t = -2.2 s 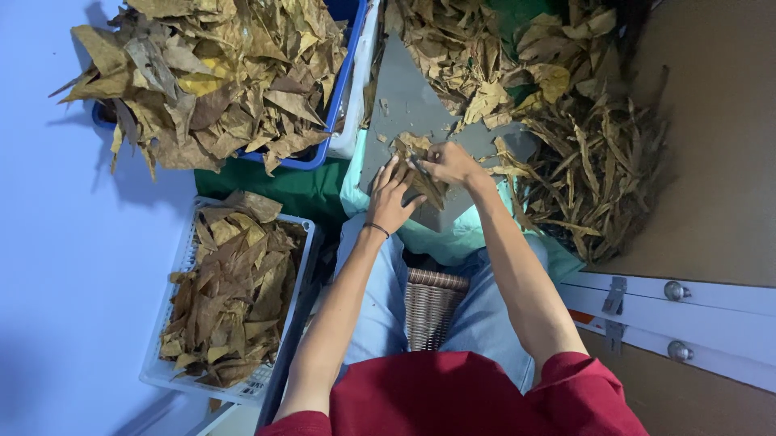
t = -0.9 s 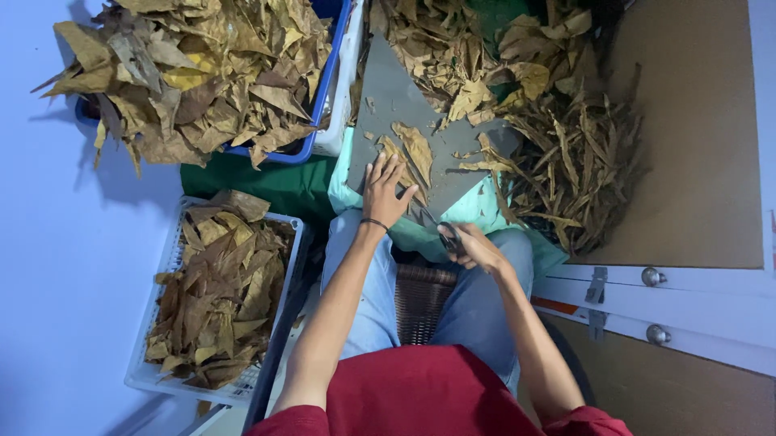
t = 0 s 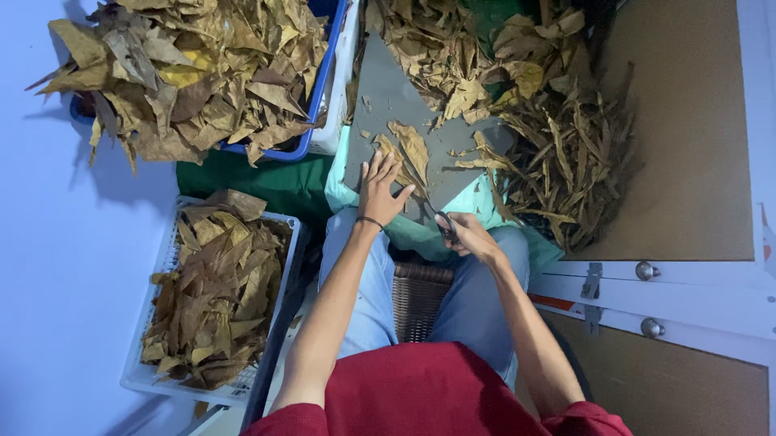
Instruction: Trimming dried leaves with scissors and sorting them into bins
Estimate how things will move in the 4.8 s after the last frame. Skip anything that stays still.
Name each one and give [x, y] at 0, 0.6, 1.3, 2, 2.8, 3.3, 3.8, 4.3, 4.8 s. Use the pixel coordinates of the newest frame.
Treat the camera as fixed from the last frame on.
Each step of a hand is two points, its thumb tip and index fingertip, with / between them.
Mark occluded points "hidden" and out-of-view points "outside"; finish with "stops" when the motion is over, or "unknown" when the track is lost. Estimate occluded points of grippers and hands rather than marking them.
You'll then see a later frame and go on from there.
black-handled scissors: [439, 219] [437, 214] [429, 204] [425, 200] [424, 195] [418, 191] [415, 186] [413, 178] [409, 173]
right hand: [435, 218]/[445, 231] [430, 215]/[439, 228] [431, 210]/[440, 218] [422, 207]/[433, 215] [419, 206]/[429, 191] [412, 201]/[431, 196] [418, 197]/[434, 198] [415, 189]/[429, 192] [411, 181]/[424, 187]

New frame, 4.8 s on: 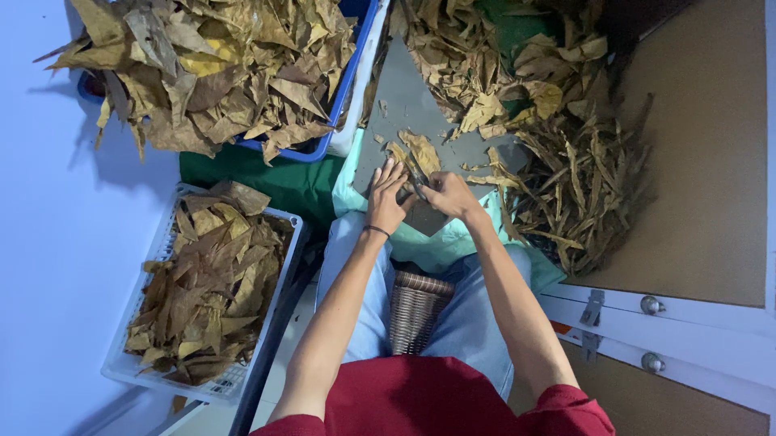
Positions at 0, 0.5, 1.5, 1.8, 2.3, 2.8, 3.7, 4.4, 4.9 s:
black-handled scissors: [420, 182] [423, 183] [418, 178] [413, 176] [408, 172] [406, 166] [435, 175] [434, 186] [434, 204]
thin leaf stem: hidden hidden hidden hidden hidden [405, 176] [405, 176] [413, 189] [523, 183]
right hand: [421, 190]/[433, 197] [427, 190]/[432, 194] [423, 183]/[434, 188] [420, 182]/[433, 185] [416, 175]/[428, 179] [412, 168]/[425, 172] [432, 187]/[448, 184] [413, 203]/[425, 200] [499, 184]/[499, 178]

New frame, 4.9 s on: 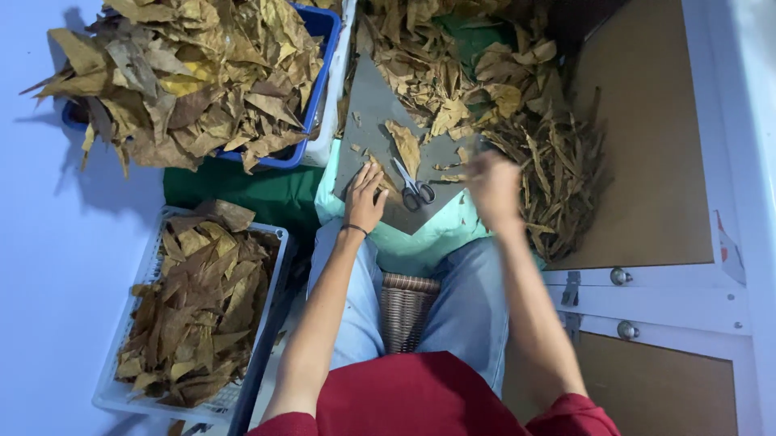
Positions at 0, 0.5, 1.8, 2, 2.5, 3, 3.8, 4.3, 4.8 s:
dried brown leaf: [381, 177] [387, 183] [379, 168] [380, 174] [375, 163] [378, 154] outside outside hidden
long tan leaf piece: [405, 147] [405, 147] [378, 146] hidden hidden hidden hidden hidden hidden
thin leaf stem: [475, 157] [577, 149] hidden hidden hidden hidden hidden hidden hidden
left hand: [388, 189]/[383, 169] [389, 190]/[383, 171] [353, 167]/[351, 156] [355, 174]/[351, 162] [377, 170]/[359, 166] [377, 157]/[368, 154] outside outside outside
right hand: [468, 175]/[467, 170] [576, 161]/[579, 164] [390, 167]/[394, 169] [393, 184]/[396, 179] [389, 179]/[398, 179] [382, 162]/[390, 168] outside/[152, 6] outside [409, 39]/[412, 25]

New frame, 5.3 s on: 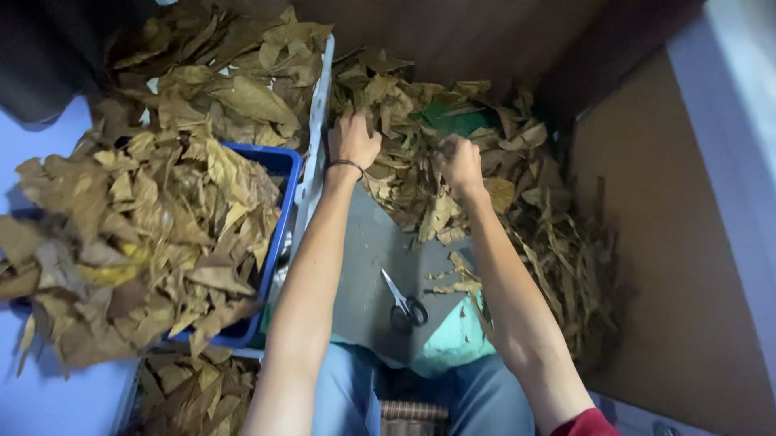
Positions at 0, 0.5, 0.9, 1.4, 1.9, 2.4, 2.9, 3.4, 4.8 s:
black-handled scissors: [403, 303] [403, 303] [403, 303] [403, 303] [403, 303] [403, 303] [403, 303] [404, 302] [384, 339]
small yellowish dried leaf: hidden [469, 96] [464, 101] [465, 125] [435, 144] [366, 289] [355, 304] [367, 306] [367, 299]
left hand: [374, 133]/[370, 124] [382, 128]/[378, 122] [382, 129]/[379, 115] [387, 148]/[385, 136] [394, 163]/[390, 149] [360, 290]/[355, 286] [363, 331]/[359, 319] [378, 313]/[364, 304] [371, 318]/[368, 304]
right hand: [438, 155]/[441, 147] [409, 120]/[410, 122] [478, 108]/[475, 101] [480, 123]/[482, 114] [452, 143]/[452, 136] [365, 290]/[365, 269] [361, 301]/[360, 287] [405, 325]/[419, 314] [384, 344]/[399, 346]

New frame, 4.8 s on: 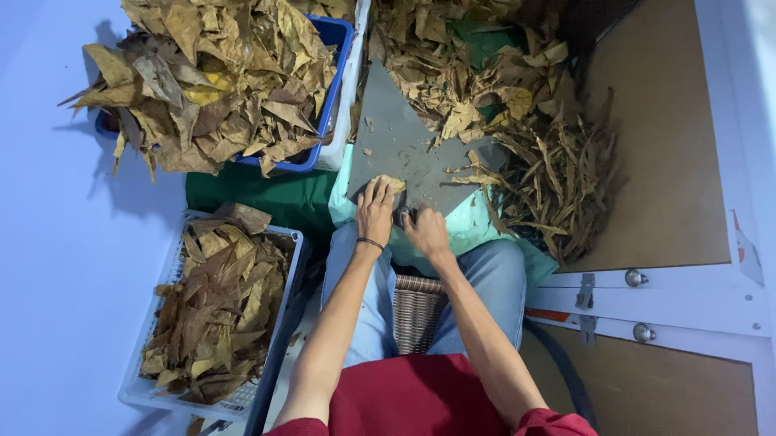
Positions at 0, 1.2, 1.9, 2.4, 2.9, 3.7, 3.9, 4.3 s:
black-handled scissors: [405, 213] [426, 194] [426, 194] [426, 194] [426, 194] [427, 199] [429, 221] [426, 224]
dried leaf scraps: hidden [438, 134] [442, 133] [487, 112] [569, 134] hidden hidden hidden
right hand: [405, 215]/[417, 221] [435, 149]/[431, 148] [439, 149]/[443, 148] [484, 120]/[480, 115] [574, 142]/[572, 130] [429, 212]/[438, 210] [431, 221]/[432, 228] [418, 219]/[436, 233]

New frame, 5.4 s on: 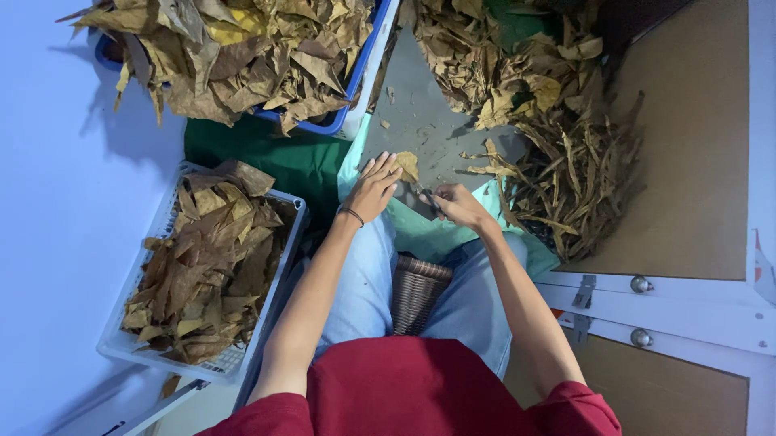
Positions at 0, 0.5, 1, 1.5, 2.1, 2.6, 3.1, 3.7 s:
black-handled scissors: [430, 200] [424, 195] [421, 191] [420, 187] [421, 180] [422, 177] [421, 175] [445, 206]
right hand: [433, 198]/[435, 209] [423, 196]/[426, 207] [421, 192]/[426, 205] [424, 194]/[428, 201] [426, 185]/[429, 193] [420, 177]/[430, 188] [425, 177]/[431, 183] [439, 204]/[452, 216]

